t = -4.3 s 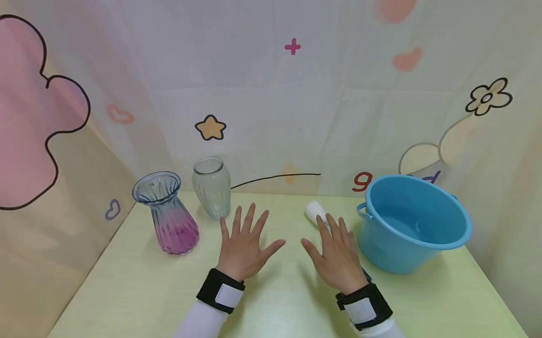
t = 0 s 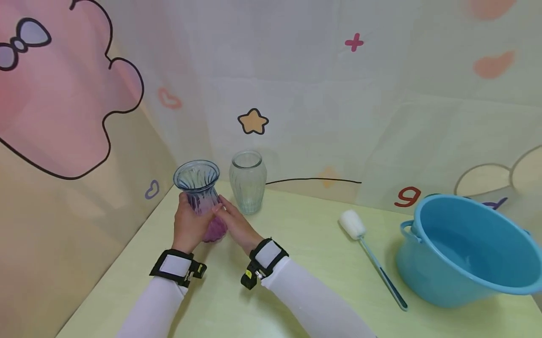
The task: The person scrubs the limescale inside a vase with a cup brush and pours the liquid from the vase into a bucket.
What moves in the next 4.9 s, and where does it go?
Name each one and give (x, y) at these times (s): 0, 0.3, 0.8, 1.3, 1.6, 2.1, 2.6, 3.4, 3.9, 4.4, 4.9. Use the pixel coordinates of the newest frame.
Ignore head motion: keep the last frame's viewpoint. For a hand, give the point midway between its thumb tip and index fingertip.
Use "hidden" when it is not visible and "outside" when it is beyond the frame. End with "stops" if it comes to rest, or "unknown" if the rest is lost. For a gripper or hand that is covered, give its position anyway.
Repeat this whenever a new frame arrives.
blue and purple ribbed glass vase: (202, 202) (204, 203) (214, 206) (248, 215) (269, 223) (300, 235) (324, 248) (334, 259) stops
left hand: (213, 196) (214, 197) (224, 202) (257, 212) (278, 219) (310, 231) (332, 245) (342, 251) stops
right hand: (224, 197) (225, 199) (230, 201) (260, 210) (279, 217) (307, 229) (328, 236) (336, 247) (336, 248) stops

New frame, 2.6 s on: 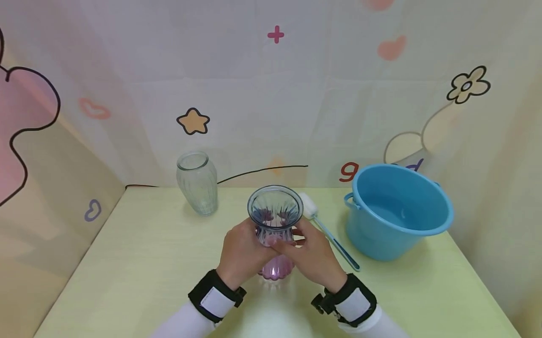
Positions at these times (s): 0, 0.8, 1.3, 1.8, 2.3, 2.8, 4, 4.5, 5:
blue and purple ribbed glass vase: (275, 233) (286, 241) stops
left hand: (283, 229) (293, 233) stops
right hand: (278, 222) (288, 230) (288, 231) (288, 233) (289, 234) (289, 234) (289, 234) (296, 235) (316, 232)

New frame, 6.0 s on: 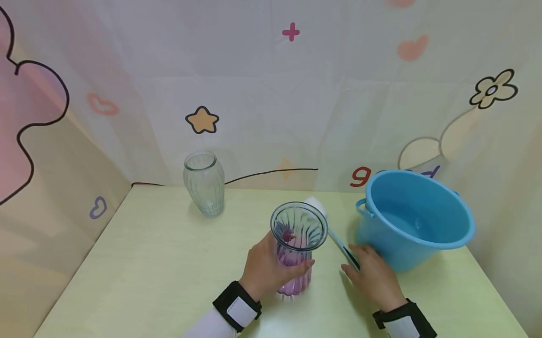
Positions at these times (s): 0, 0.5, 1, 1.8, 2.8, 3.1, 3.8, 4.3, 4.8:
cup brush with white sponge head and blue handle: (335, 238) (333, 241) (334, 242) (340, 234) (372, 237) (378, 250) (380, 253) (373, 247) (379, 233)
right hand: (344, 251) (344, 257) (348, 260) (354, 244) (383, 223) (393, 223) (420, 243) (417, 240) (435, 229)

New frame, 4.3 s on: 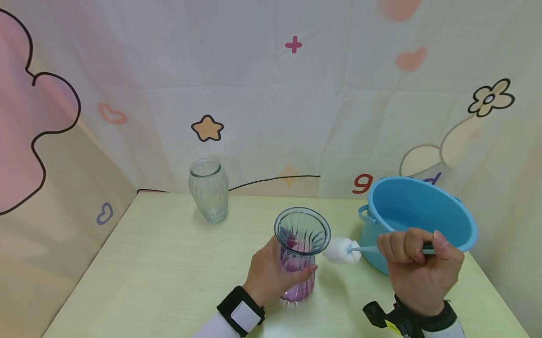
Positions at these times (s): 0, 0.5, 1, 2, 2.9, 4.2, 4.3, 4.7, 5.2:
cup brush with white sponge head and blue handle: (375, 249) (380, 234) (389, 220) (360, 228) (334, 227) (324, 225) (324, 225) (321, 226) (316, 228)
right hand: (419, 243) (436, 232) (469, 227) (445, 236) (390, 205) (363, 191) (361, 191) (355, 193) (346, 198)

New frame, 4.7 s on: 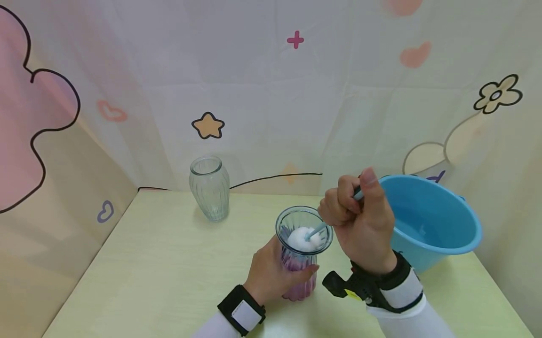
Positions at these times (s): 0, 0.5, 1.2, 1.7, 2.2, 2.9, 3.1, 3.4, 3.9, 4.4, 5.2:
cup brush with white sponge head and blue handle: (324, 226) (319, 227) (318, 228) (310, 235) (312, 235) (308, 236) (308, 236) (307, 236) (303, 239) (296, 244) (297, 245)
right hand: (358, 192) (349, 197) (349, 197) (333, 201) (337, 203) (331, 204) (330, 205) (326, 208) (313, 213) (295, 219) (292, 221)

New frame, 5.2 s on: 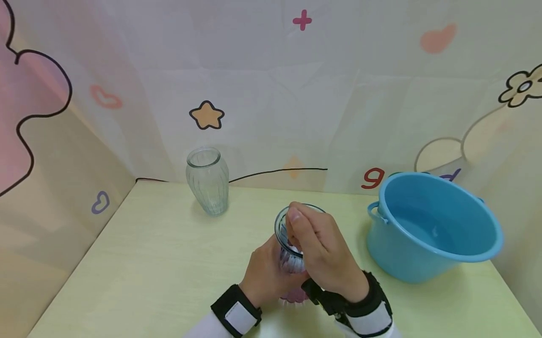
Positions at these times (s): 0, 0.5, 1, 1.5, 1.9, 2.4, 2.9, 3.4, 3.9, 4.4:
cup brush with white sponge head and blue handle: (297, 249) (304, 247) (312, 240) (319, 239) (323, 240) (319, 239) (310, 239) (308, 240) (308, 236) (311, 232)
right hand: (293, 221) (301, 219) (327, 209) (347, 211) (354, 216) (343, 211) (325, 209) (318, 210) (323, 208) (323, 195)

